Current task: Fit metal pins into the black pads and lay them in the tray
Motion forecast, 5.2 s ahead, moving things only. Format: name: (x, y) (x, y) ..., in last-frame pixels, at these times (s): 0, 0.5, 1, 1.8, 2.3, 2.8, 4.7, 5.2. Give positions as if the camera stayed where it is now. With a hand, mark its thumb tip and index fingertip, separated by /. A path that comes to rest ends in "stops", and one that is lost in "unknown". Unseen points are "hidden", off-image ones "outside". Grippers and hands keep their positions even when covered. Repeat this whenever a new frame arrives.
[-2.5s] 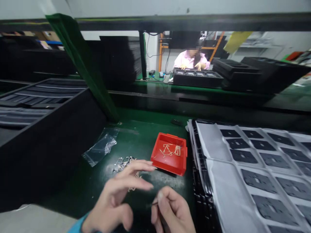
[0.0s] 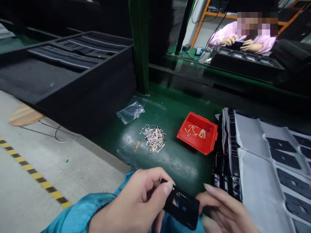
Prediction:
black pad: (181, 206) (177, 192) (195, 200) (172, 159) hidden hidden hidden hidden
left hand: (180, 180)/(171, 198) (187, 186)/(173, 191) (192, 205)/(193, 202) (165, 143)/(170, 154) (165, 110)/(164, 108) (150, 118)/(148, 121) (169, 143)/(172, 140) (163, 131)/(163, 137)

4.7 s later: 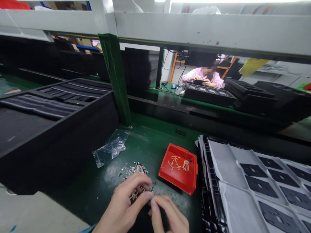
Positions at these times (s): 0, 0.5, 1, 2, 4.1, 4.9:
black pad: (253, 170) (253, 170) (253, 170) (164, 144) (156, 223) (157, 224)
small metal pin: (151, 194) (144, 192) (166, 200) (172, 207) hidden hidden
left hand: (148, 190)/(152, 186) (139, 177)/(140, 184) (159, 192)/(163, 191) (174, 148)/(173, 145) (147, 215)/(160, 219) (153, 213)/(157, 219)

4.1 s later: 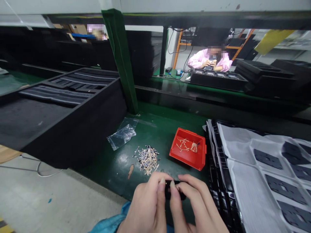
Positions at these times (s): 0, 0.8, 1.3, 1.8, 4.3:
black pad: (172, 189) (175, 192) (188, 210) outside hidden
left hand: (165, 180)/(175, 184) (170, 179)/(173, 185) (180, 192)/(184, 199) outside (129, 159)/(131, 162)

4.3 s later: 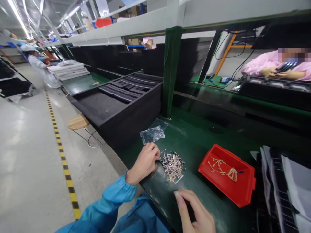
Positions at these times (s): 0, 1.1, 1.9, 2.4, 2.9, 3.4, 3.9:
black pad: outside outside outside outside (216, 162) (192, 204) (190, 202)
small metal pin: hidden (172, 170) (199, 212) (214, 220) (230, 229) (195, 201) (196, 199)
left hand: (156, 156)/(157, 159) (174, 170)/(177, 171) (197, 221)/(199, 179) outside (232, 158)/(221, 154) (205, 208)/(197, 205) (199, 199)/(194, 204)
right hand: (181, 195)/(176, 197) (175, 174)/(171, 175) (211, 206)/(200, 218) (222, 219)/(206, 217) outside (207, 212)/(204, 218) (201, 208)/(199, 213)

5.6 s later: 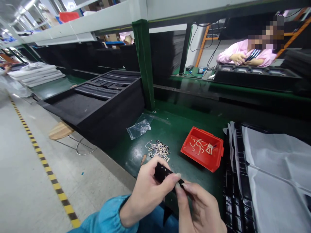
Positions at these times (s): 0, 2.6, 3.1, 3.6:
black pad: (168, 176) outside outside outside
left hand: (178, 172)/(169, 174) outside outside outside
right hand: (178, 186)/(182, 186) outside outside outside

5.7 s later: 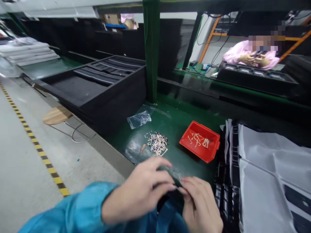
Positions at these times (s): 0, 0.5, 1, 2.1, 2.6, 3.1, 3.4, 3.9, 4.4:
black pad: (298, 197) (298, 197) (298, 197) (298, 197) (298, 197) (310, 201) outside (185, 143) (178, 153)
small metal pin: hidden hidden hidden (158, 132) (177, 168) (182, 163) (185, 161) (190, 157) (181, 151)
left hand: (174, 170)/(175, 173) (176, 109)/(173, 107) (149, 134)/(152, 137) (154, 130)/(157, 135) (177, 164)/(176, 130) outside outside/(307, 190) (186, 142)/(186, 143) (181, 153)/(186, 150)

